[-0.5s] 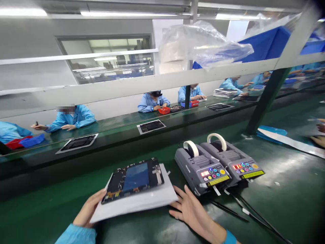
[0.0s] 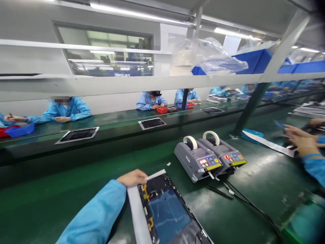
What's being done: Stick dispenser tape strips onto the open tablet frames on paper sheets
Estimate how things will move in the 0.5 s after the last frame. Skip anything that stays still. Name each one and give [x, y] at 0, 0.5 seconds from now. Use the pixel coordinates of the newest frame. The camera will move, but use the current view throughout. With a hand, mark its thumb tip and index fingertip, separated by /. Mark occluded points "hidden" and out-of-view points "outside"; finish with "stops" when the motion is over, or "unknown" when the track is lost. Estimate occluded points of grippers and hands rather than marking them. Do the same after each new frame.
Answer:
left hand: [149, 185]/[147, 188] [150, 172]/[152, 173]

